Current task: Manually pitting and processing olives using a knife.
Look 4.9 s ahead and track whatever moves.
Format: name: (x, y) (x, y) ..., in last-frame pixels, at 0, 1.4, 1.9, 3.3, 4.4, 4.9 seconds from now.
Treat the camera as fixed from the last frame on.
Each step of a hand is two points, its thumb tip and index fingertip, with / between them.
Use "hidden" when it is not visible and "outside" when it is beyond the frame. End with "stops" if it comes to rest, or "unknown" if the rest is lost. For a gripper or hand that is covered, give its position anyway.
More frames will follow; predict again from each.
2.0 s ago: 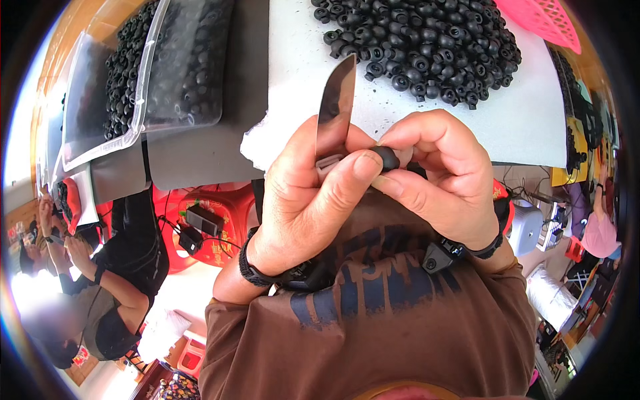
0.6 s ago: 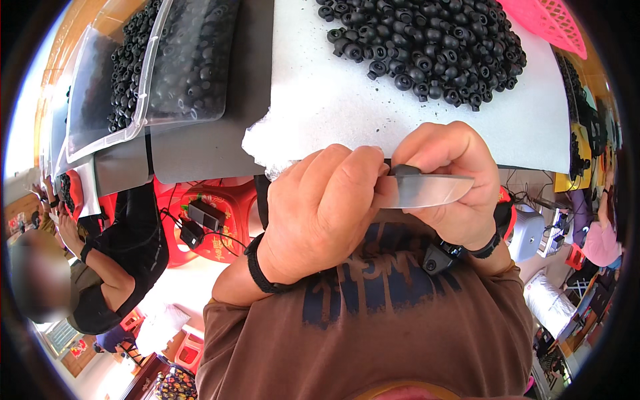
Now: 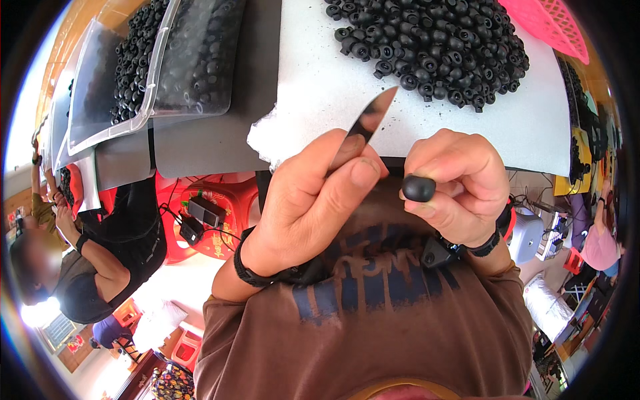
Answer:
small steel knife: (360, 133) (290, 103) (297, 103) (396, 173) (337, 119) (319, 116)
black olive-shaped piece: (408, 82) (408, 82) (400, 79) (391, 150) (390, 183) (364, 178)
left hand: (363, 161)/(366, 166) (307, 126)/(324, 140) (316, 126)/(333, 141) (365, 164)/(364, 151) (348, 156)/(350, 153) (332, 157)/(345, 171)
right hand: (407, 209)/(423, 174) (423, 82)/(430, 68) (411, 93)/(416, 86) (386, 180)/(394, 139) (377, 201)/(375, 178) (353, 194)/(359, 167)

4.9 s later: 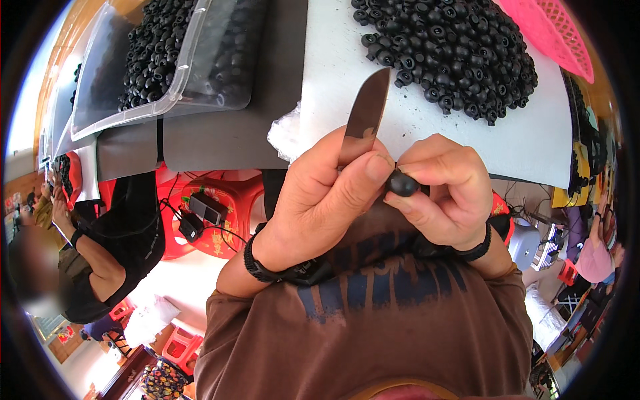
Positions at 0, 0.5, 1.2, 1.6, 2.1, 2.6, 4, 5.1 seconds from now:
small steel knife: (364, 120) (228, 146) (249, 127) (250, 163) (127, 187) hidden hidden (375, 174)
black olive-shaped piece: (446, 103) (446, 103) (446, 103) (446, 103) (446, 103) (446, 103) (446, 103) (435, 153)
left hand: (377, 161)/(384, 175) (261, 162)/(290, 168) (293, 144)/(313, 155) (293, 176)/(306, 181) (176, 198)/(208, 192) (123, 334)/(127, 332) (249, 211)/(261, 193) (386, 200)/(382, 201)
right hand: (388, 198)/(399, 172) (173, 66)/outside (463, 18)/outside unknown

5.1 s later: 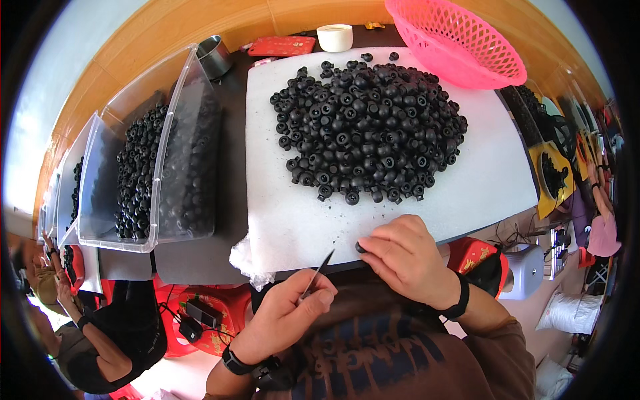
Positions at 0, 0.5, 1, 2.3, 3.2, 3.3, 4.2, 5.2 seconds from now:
small steel knife: (316, 275) (316, 247) (298, 261) (363, 302) (307, 258) (294, 248) (273, 238) (268, 244)
black olive-shaped piece: (361, 247) (354, 267) (358, 269) (356, 279) (332, 290) (323, 276) hidden hidden
black olive-shaped piece: (352, 197) (352, 197) (352, 197) (352, 197) (352, 197) (352, 197) (323, 193) (327, 229)
left hand: (327, 295)/(328, 295) (329, 265)/(337, 263) (328, 271)/(333, 264) (343, 289)/(338, 268) (320, 274)/(330, 292) (309, 267)/(322, 282) (295, 252)/(302, 270) (289, 257)/(299, 274)
right hand: (372, 257)/(369, 242) (368, 274)/(362, 259) (358, 286)/(357, 263) (364, 297)/(359, 274) (343, 300)/(341, 284) (334, 288)/(336, 269) (335, 211)/(338, 199) (333, 237)/(337, 229)

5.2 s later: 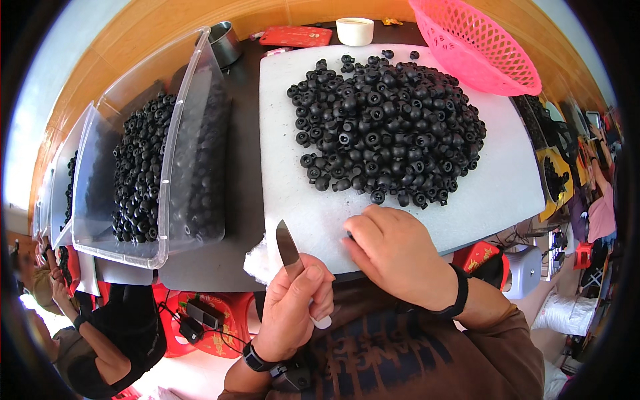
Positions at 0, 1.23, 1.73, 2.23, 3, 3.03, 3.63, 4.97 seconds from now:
small steel knife: (289, 252) (352, 300) (369, 298) (374, 305) (352, 291) (346, 293) (325, 267) (310, 251)
black olive-shaped piece: (350, 234) (374, 278) (377, 281) (382, 289) (378, 313) (378, 314) (373, 291) hidden
left hand: (313, 265)/(322, 283) (354, 288)/(353, 280) (353, 286)/(347, 276) (354, 287)/(347, 274) (362, 309)/(364, 314) (360, 306)/(363, 314) (343, 286)/(354, 300) (336, 265)/(342, 278)
right hand: (356, 242)/(362, 234) (382, 296)/(376, 270) (382, 300)/(379, 276) (379, 320)/(381, 300) (367, 328)/(375, 307) (367, 327)/(375, 306) (363, 307)/(368, 287) (393, 221)/(397, 207)

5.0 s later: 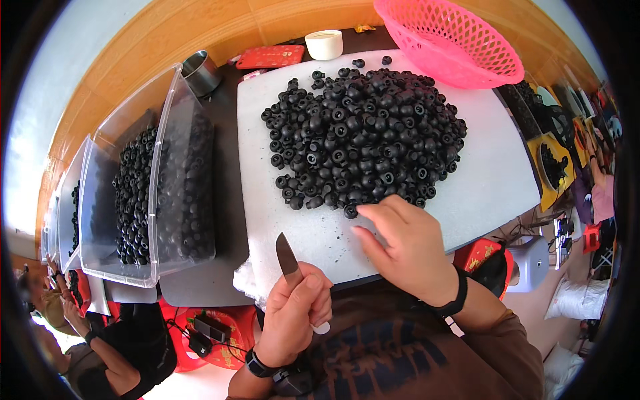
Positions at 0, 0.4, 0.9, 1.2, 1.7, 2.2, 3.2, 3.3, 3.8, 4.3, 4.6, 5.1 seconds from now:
small steel knife: (288, 262) (282, 260) (280, 260) (283, 260) (313, 281) (348, 298) (370, 302) (372, 303) (367, 304) (370, 272) (307, 301) (321, 295)
black olive-shaped piece: (351, 211) (350, 217) (348, 231) (353, 249) (364, 268) (363, 268) (365, 289) (365, 292) (363, 290) (344, 342) (364, 311) (360, 309)
left hand: (313, 275)/(320, 287) (307, 273)/(316, 283) (304, 273)/(312, 284) (307, 274)/(316, 284) (331, 288)/(337, 288) (350, 298)/(344, 289) (351, 291)/(341, 287) (352, 294)/(342, 289) (352, 294)/(342, 287) (342, 288)/(344, 277) (327, 289)/(330, 281) (344, 302)/(344, 304)
right hand: (368, 229)/(370, 215) (356, 227)/(361, 218) (354, 243)/(356, 225) (348, 265)/(353, 240) (361, 286)/(365, 253) (362, 286)/(363, 253) (372, 309)/(372, 277) (372, 316)/(372, 284) (372, 313)/(374, 279) (351, 353)/(348, 338) (366, 326)/(368, 301) (359, 326)/(359, 298)

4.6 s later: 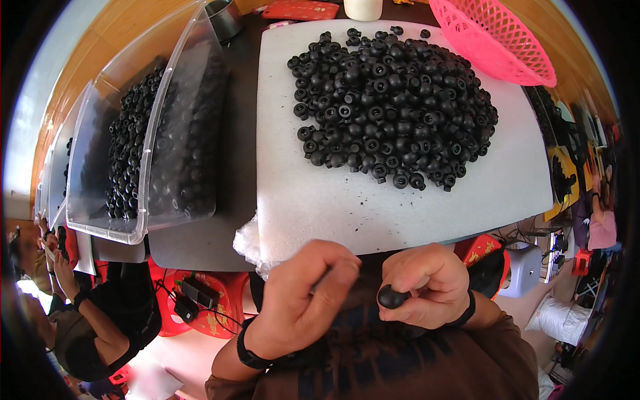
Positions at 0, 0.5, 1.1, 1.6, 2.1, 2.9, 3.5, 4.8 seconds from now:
small steel knife: (322, 280) (341, 274) (386, 303) (386, 304) (387, 303) (358, 276) (338, 279) (246, 287)
black olive-shaped piece: (391, 297) (386, 295) (389, 284) (389, 287) (391, 292) (384, 312) (383, 289) hidden
left hand: (346, 268)/(350, 259) (369, 285)/(366, 287) (364, 289)/(364, 272) (362, 290)/(363, 273) (366, 296)/(364, 274) (357, 276)/(359, 274) (363, 285)/(366, 284) (288, 279)/(299, 284)
right hand: (388, 315)/(395, 286) (378, 314)/(383, 282) (394, 302)/(392, 270) (388, 308)/(385, 276) (387, 314)/(383, 284) (379, 334)/(386, 301) (377, 309)/(383, 277) (376, 181)/(388, 172)

